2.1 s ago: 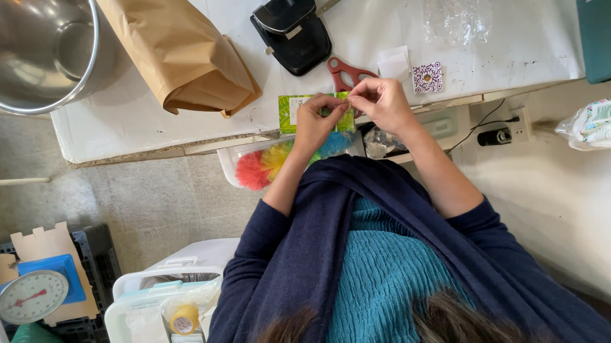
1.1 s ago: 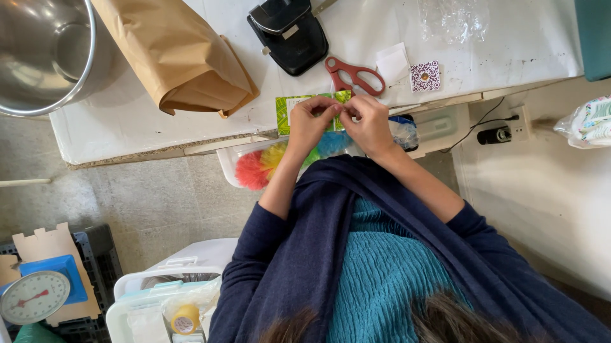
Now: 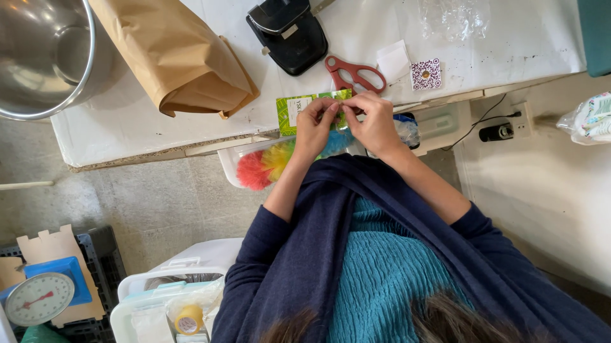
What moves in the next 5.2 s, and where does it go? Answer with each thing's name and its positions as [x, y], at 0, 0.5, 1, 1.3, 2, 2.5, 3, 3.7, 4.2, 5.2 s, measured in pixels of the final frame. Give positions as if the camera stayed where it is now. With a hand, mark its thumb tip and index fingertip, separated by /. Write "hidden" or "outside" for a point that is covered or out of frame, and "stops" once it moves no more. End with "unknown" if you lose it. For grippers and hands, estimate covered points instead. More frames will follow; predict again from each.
green packet with white label: [314, 113] [313, 114] [312, 114] [312, 115] [314, 115] [314, 114] [316, 113] [314, 96] stops
piece of thin twine: [341, 103] [342, 104] [347, 101] [346, 99] [349, 94] [333, 90] [329, 87] [340, 87] [335, 91] [340, 100]
red-handled scissors: [349, 75] [349, 75] [349, 75] [349, 75] [349, 75] [349, 75] [360, 48] stops
left hand: [336, 104]/[340, 104] [333, 99]/[336, 103] [345, 107]/[347, 97] [345, 106]/[348, 99] [347, 105]/[352, 101] [337, 96]/[342, 92] [334, 94]/[338, 89] [337, 86]/[336, 78] [331, 95]/[332, 89] [338, 90]/[338, 87]
right hand: [343, 105]/[341, 104] [345, 107]/[346, 105] [350, 101]/[350, 99] [346, 95]/[347, 96] [355, 84]/[358, 86] [358, 102]/[365, 92] [371, 71]/[372, 59] [342, 86]/[343, 86] [349, 86]/[349, 88] [349, 139]/[359, 129]

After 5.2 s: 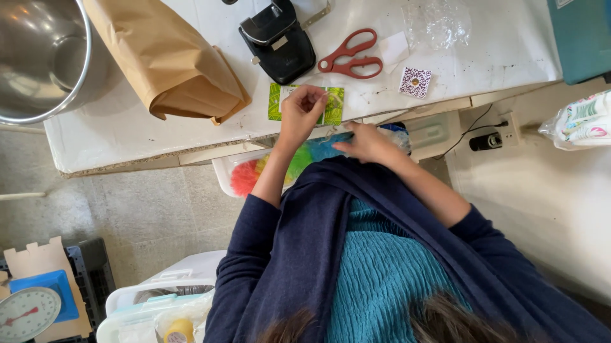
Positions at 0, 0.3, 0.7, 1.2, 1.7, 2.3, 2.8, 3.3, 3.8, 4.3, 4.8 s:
piece of thin twine: [327, 108] [333, 113] [344, 121] [336, 112] [332, 112] [336, 113] [330, 105] [332, 106] [333, 108] [332, 111] [331, 114]
left hand: [325, 98]/[326, 95] [323, 100]/[324, 99] [335, 110]/[336, 105] [332, 110]/[335, 106] [325, 116]/[328, 97] [330, 114]/[334, 111] [328, 108]/[327, 94] [325, 97]/[329, 95] [329, 111]/[332, 107] [327, 108]/[328, 108] [328, 109]/[327, 109]
right hand: [338, 146]/[348, 137] [340, 143]/[340, 154] [355, 153]/[355, 157] [341, 113]/[337, 110] [333, 111]/[332, 114] [337, 109]/[333, 107] [336, 110]/[334, 107] [332, 113]/[333, 107] [332, 110]/[334, 101] [332, 111]/[332, 109] [331, 110]/[333, 111]

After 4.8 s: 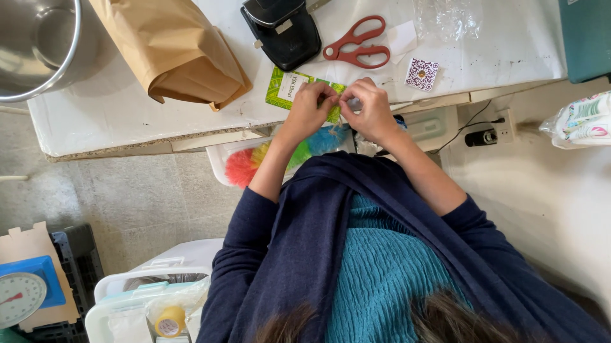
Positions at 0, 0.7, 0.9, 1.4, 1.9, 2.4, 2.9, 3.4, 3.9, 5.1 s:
piece of thin twine: [339, 103] [341, 101] [339, 102] [341, 104] [336, 107] [339, 107] [343, 104] [345, 103] [345, 107] [326, 109]
left hand: [336, 98]/[335, 98] [339, 105]/[339, 102] [338, 110]/[337, 103] [335, 113]/[337, 92] [334, 110]/[336, 83] [337, 113]/[340, 103] [337, 111]/[336, 111] [336, 113]/[336, 113] [337, 112]/[336, 114] [324, 113]/[327, 110]
right hand: [339, 99]/[341, 100] [343, 99]/[344, 96] [342, 101]/[342, 97] [340, 106]/[343, 98] [337, 109]/[335, 103] [341, 109]/[340, 103] [346, 99]/[348, 99] [347, 94]/[351, 96] [352, 90]/[356, 93] [328, 113]/[335, 115]

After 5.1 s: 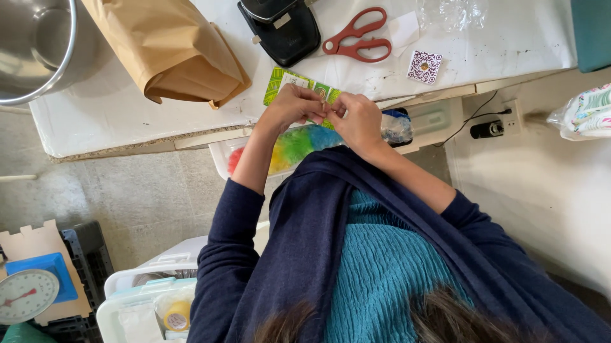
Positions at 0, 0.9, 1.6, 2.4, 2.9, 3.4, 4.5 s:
piece of thin twine: [325, 106] [332, 101] [334, 98] [344, 96] [343, 101] [342, 110] [348, 105]
left hand: [323, 110]/[326, 107] [326, 100]/[329, 98] [329, 98]/[332, 103] [333, 107]/[341, 92] [336, 107]/[338, 104] [338, 109]/[338, 110] [337, 107]/[335, 110]
right hand: [327, 110]/[335, 112] [336, 99]/[336, 98] [335, 101]/[336, 97] [346, 89]/[347, 90] [342, 103]/[345, 94] [344, 108]/[342, 110] [354, 98]/[357, 107]

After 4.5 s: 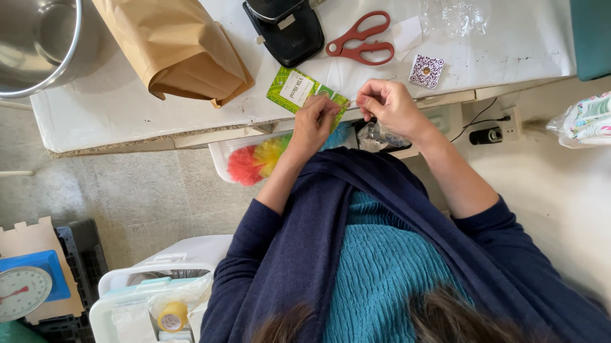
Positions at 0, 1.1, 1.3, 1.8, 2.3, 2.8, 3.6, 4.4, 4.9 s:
piece of thin twine: [350, 104] [329, 106] [334, 105] [330, 99] [334, 97] [338, 100] [336, 99] [341, 102] [345, 100]
left hand: [339, 106]/[337, 109] [328, 110]/[332, 101] [331, 108]/[333, 103] [326, 102]/[331, 94] [332, 98]/[334, 92] [334, 100]/[331, 84] [332, 103]/[327, 80] [337, 103]/[329, 78] [338, 98]/[336, 81]
right hand: [356, 97]/[359, 106] [334, 104]/[333, 109] [335, 103]/[336, 109] [330, 106]/[334, 97] [334, 98]/[335, 99] [332, 105]/[340, 101] [339, 100]/[341, 95] [343, 104]/[342, 103] [347, 100]/[349, 96]

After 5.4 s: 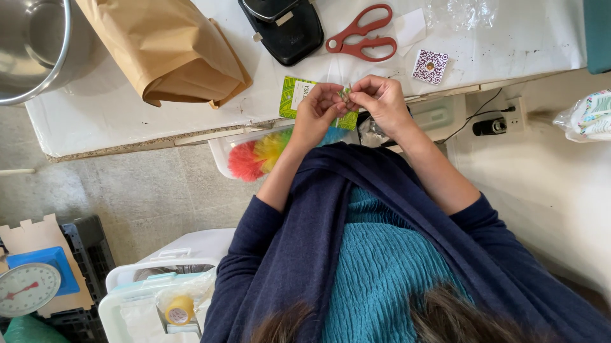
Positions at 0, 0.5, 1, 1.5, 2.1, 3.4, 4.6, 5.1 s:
piece of thin twine: [346, 96] [352, 93] [352, 94] [348, 104] [355, 109] [358, 86] [333, 98] [333, 89]
left hand: [344, 104]/[341, 88] [345, 106]/[343, 89] [345, 103]/[347, 99] [347, 106]/[346, 101] [348, 104]/[349, 102] [343, 94]/[346, 98] [333, 93]/[333, 91] [332, 86]/[329, 72]
right hand: [349, 95]/[350, 92] [354, 85]/[354, 86] [355, 84]/[357, 84] [347, 109]/[349, 101] [361, 104]/[364, 107] [367, 79]/[366, 77] [332, 97]/[334, 98] [334, 93]/[336, 91]

